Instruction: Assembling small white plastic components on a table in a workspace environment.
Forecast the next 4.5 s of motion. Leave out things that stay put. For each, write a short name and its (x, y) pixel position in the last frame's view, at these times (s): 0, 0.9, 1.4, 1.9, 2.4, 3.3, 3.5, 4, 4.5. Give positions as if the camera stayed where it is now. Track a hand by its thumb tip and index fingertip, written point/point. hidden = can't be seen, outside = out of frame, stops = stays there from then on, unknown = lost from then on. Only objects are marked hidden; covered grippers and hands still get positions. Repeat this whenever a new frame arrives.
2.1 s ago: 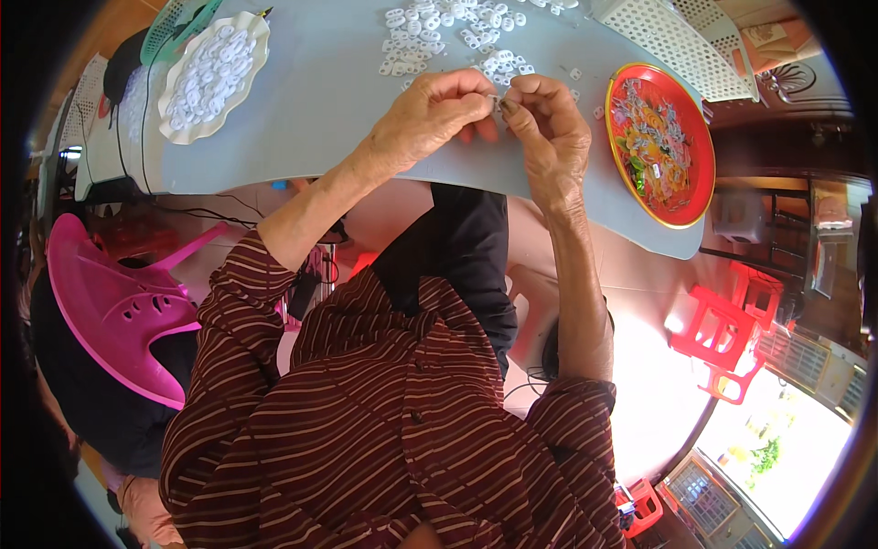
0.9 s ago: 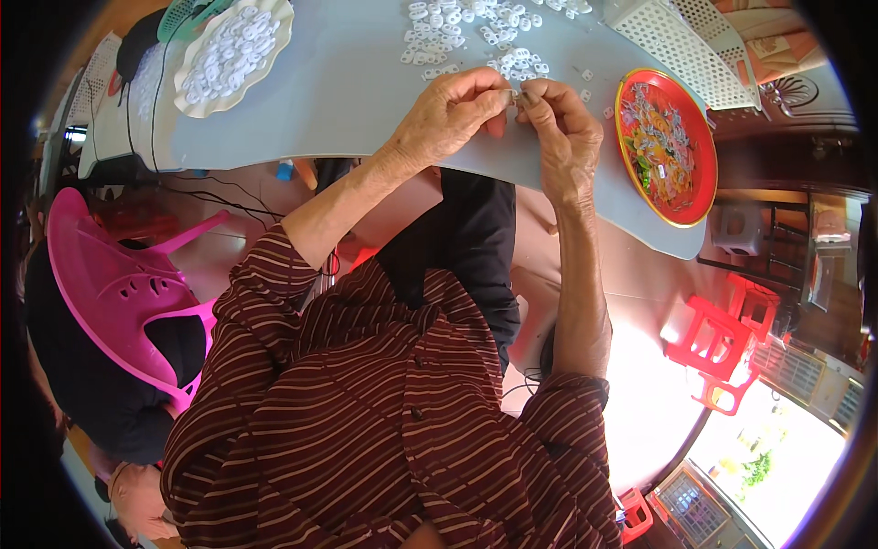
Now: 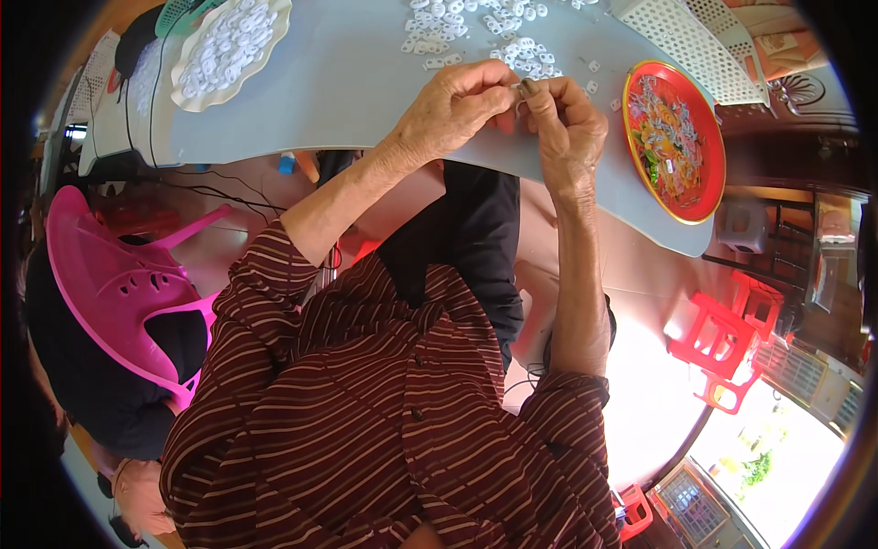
white plastic housing with holes: hidden hidden (524, 60) (532, 69) (534, 71) (538, 70) (537, 71) (545, 74) (524, 80)
left hand: (512, 93)/(515, 102) (523, 44)/(508, 38) (526, 50)/(524, 54) (530, 60)/(531, 68) (537, 59)/(529, 69) (535, 59)/(532, 67) (534, 61)/(528, 69) (542, 68)/(522, 83) (526, 60)/(514, 77)
right hand: (526, 84)/(525, 95) (534, 88)/(531, 90) (541, 85)/(538, 84) (535, 86)/(545, 73) (537, 87)/(546, 68) (540, 89)/(551, 68) (538, 90)/(547, 68) (544, 88)/(552, 72) (509, 94)/(526, 69)

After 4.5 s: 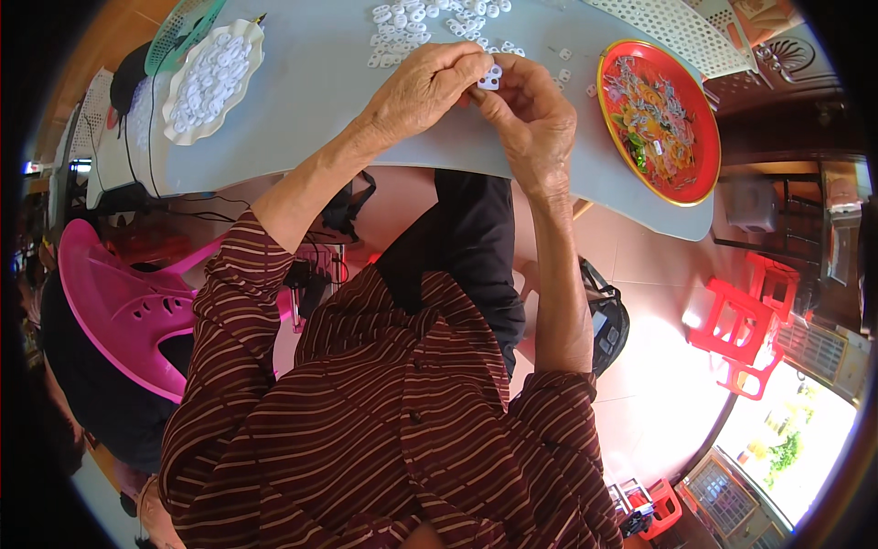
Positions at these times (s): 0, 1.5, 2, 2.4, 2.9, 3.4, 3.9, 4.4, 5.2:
small translucent plastic pin: hidden hidden hidden hidden hidden hidden hidden (485, 50) (454, 53)
left hand: (486, 56)/(481, 75) (478, 63)/(484, 95) (471, 83)/(461, 122) (469, 91)/(461, 131) (484, 103)/(471, 132) (481, 112)/(472, 132) (484, 109)/(474, 127) (434, 82)/(440, 111) (446, 93)/(450, 111)
right hand: (476, 93)/(491, 65) (476, 90)/(484, 82) outside (589, 17)/(588, 19) (601, 17)/(597, 19) outside/(571, 6) (552, 28)/(552, 28) (501, 42)/(494, 39) (469, 47)/(469, 44)

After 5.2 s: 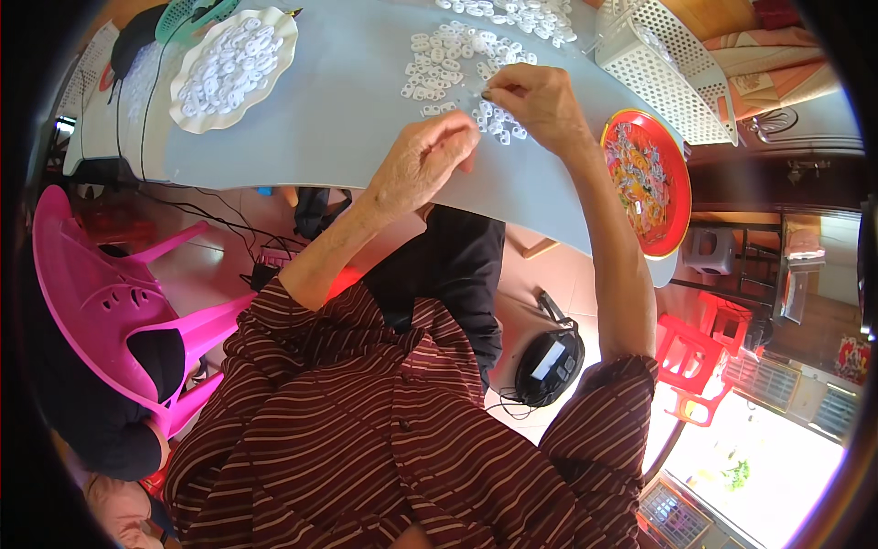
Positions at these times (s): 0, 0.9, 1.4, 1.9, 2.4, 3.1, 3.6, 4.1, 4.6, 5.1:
small translucent plastic pin: (479, 95) (486, 126) (489, 135) (493, 133) (492, 133) (492, 131) (494, 130) (488, 120) (516, 134) (520, 133)
left hand: (474, 139)/(471, 153) (483, 132)/(486, 134) (486, 142)/(484, 143) (490, 143)/(487, 143) (488, 141)/(486, 142) (486, 141)/(484, 143) (488, 137)/(486, 145) (483, 126)/(491, 129) (511, 141)/(512, 145) (517, 141)/(516, 145)
right hand: (494, 92)/(493, 89) (580, 94)/(578, 92) (552, 93)/(551, 91) (562, 95)/(557, 92) (568, 106)/(568, 104) (567, 100)/(566, 98) (570, 109)/(572, 99) (520, 141)/(515, 128) (535, 133)/(536, 117) (534, 136)/(543, 115)

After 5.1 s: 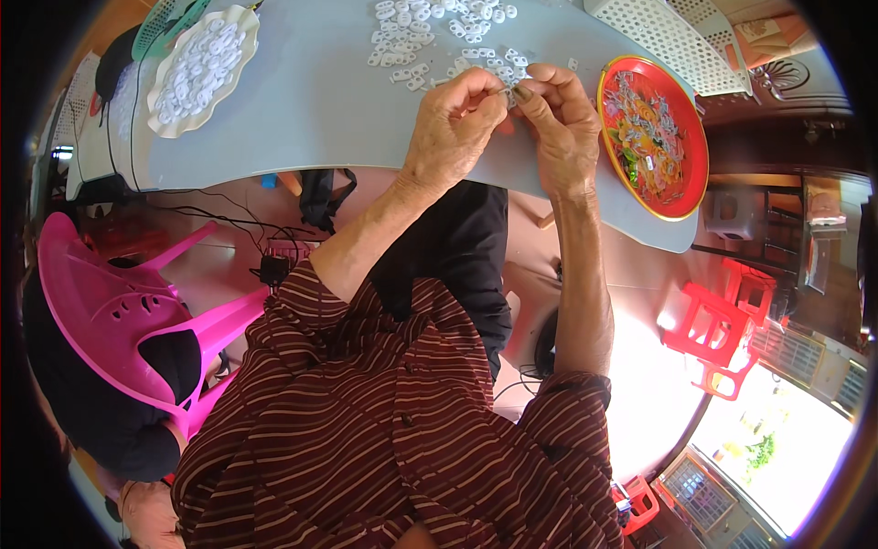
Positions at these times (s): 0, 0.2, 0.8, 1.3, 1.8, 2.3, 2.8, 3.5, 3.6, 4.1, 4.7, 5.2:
white plastic housing with holes: hidden hidden hidden hidden hidden hidden (492, 64) (505, 77) (505, 77) (521, 79) (509, 87) (502, 96)
left hand: (502, 99)/(503, 104) (502, 99)/(503, 106) (505, 101)/(511, 99) (506, 101)/(514, 104) (453, 63)/(455, 59) (420, 29)/(422, 21) (487, 51)/(491, 56) (505, 64)/(507, 70) (506, 64)/(507, 71) (521, 70)/(509, 82) (506, 73)/(493, 82) (488, 88)/(479, 89)
right hand: (522, 92)/(530, 69) (522, 94)/(523, 79) (532, 80)/(520, 103) (521, 90)/(517, 99) (529, 85)/(519, 92) (507, 97)/(509, 81) (505, 97)/(513, 87) (510, 96)/(520, 82) (510, 96)/(519, 82) (523, 93)/(530, 75) (492, 100)/(508, 69) (485, 107)/(499, 87)

